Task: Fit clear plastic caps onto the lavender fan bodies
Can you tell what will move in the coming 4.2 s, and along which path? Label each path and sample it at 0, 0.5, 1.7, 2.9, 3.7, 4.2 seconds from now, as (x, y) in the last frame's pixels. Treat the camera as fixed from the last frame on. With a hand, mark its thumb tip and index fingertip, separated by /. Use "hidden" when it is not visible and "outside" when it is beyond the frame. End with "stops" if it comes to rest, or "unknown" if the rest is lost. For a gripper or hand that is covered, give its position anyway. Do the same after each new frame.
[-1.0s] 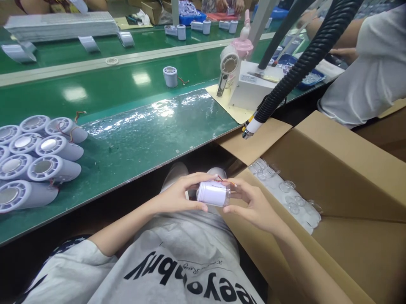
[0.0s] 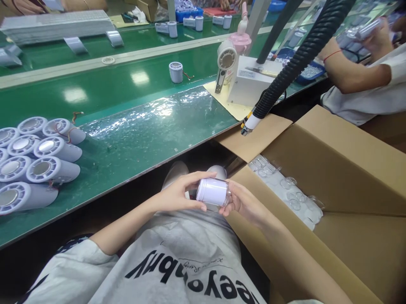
lavender fan body: (213, 192) (222, 162) (213, 192) (213, 198) (217, 198) (218, 202)
clear plastic cap: (226, 194) (228, 169) (228, 196) (228, 200) (229, 199) (227, 204)
left hand: (208, 213)/(218, 174) (227, 163)/(229, 147) (211, 213)/(227, 177) (208, 221)/(224, 186) (211, 222)/(223, 178) (213, 220)/(222, 177)
right hand: (225, 182)/(219, 191) (236, 159)/(221, 163) (228, 211)/(230, 186) (227, 182)/(214, 203) (230, 211)/(223, 183) (225, 217)/(221, 193)

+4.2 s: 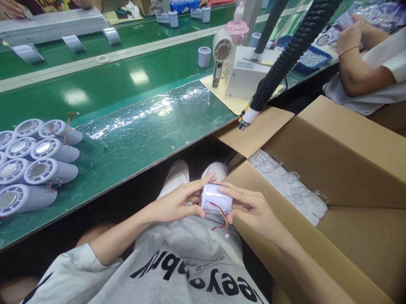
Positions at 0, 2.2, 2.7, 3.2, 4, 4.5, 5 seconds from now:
lavender fan body: (216, 198) (192, 60) stops
clear plastic cap: (226, 201) (192, 65) stops
lavender fan body: (61, 133) (45, 118) (194, 191) (207, 183) (209, 188) (211, 190) (212, 191)
clear plastic cap: hidden hidden (216, 165) (219, 180) (224, 187) (225, 190) (227, 191)
left hand: (209, 218)/(218, 173) (73, 117)/(61, 113) (202, 178)/(205, 183) (211, 202)/(215, 171) (206, 207)/(215, 169) stops

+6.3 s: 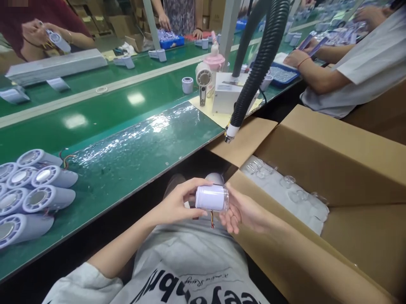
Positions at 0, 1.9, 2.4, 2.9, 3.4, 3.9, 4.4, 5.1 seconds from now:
lavender fan body: (210, 198) (132, 100) stops
clear plastic cap: (225, 200) (134, 104) stops
lavender fan body: (55, 177) hidden (51, 181) (170, 193) (196, 196) (198, 194) (200, 197) (222, 151)
clear plastic cap: hidden hidden hidden (220, 205) (210, 191) (210, 193) (214, 197) (231, 157)
left hand: (208, 215)/(213, 184) (97, 111)/(91, 113) (71, 182)/(58, 176) (175, 174)/(184, 182) (203, 192)/(205, 185) (202, 208)/(204, 180) (200, 214)/(204, 177) (222, 154)/(221, 144)

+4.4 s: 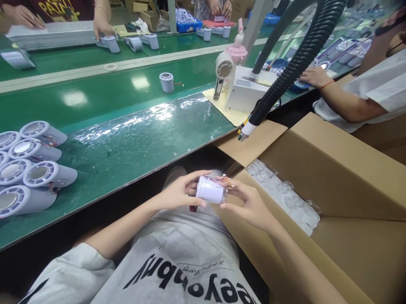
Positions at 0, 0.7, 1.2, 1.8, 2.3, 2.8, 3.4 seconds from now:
lavender fan body: (210, 190) (243, 145) (227, 192) (219, 197) (217, 200) (214, 202) (212, 198)
clear plastic cap: (223, 193) (250, 153) (240, 196) (234, 200) (230, 203) (229, 204) (225, 200)
left hand: (208, 207)/(213, 172) (233, 150)/(232, 140) (218, 211)/(230, 177) (213, 219)/(226, 181) (209, 222)/(224, 183) (207, 223)/(223, 189) (209, 205)/(216, 182)
right hand: (221, 205)/(219, 184) (233, 161)/(239, 152) (232, 207)/(231, 185) (232, 205)/(228, 188) (232, 193)/(221, 193) (227, 184)/(213, 205) (226, 205)/(222, 185)

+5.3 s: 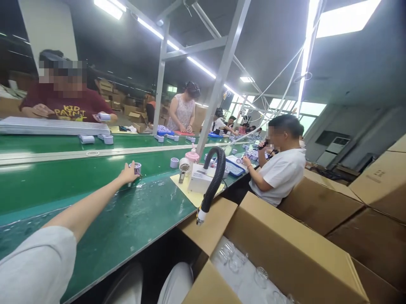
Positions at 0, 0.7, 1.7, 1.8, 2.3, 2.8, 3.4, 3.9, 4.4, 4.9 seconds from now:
lavender fan body: hidden outside (64, 262) (84, 270) outside outside outside outside outside (167, 303)
clear plastic cap: hidden hidden (204, 299) outside (176, 292) (173, 295) outside outside outside (182, 303)

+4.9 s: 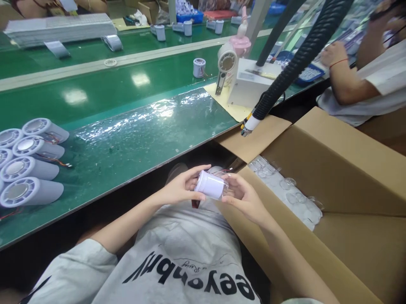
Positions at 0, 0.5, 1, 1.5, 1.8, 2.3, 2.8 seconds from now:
lavender fan body: (210, 185) (242, 141) (227, 170) (219, 192) (217, 195) (215, 198) (214, 195)
clear plastic cap: (223, 187) (249, 149) (237, 173) (234, 194) (233, 197) (230, 200) (228, 197)
left hand: (208, 198)/(212, 165) (242, 136)/(242, 134) (220, 186)/(228, 159) (211, 213)/(229, 177) (209, 217)/(226, 180) (206, 219)/(224, 182) (211, 212)/(219, 181)
right hand: (220, 196)/(221, 179) (240, 150)/(243, 145) (230, 185)/(232, 170) (229, 206)/(228, 182) (232, 198)/(227, 184) (232, 184)/(222, 196) (228, 184)/(216, 196)

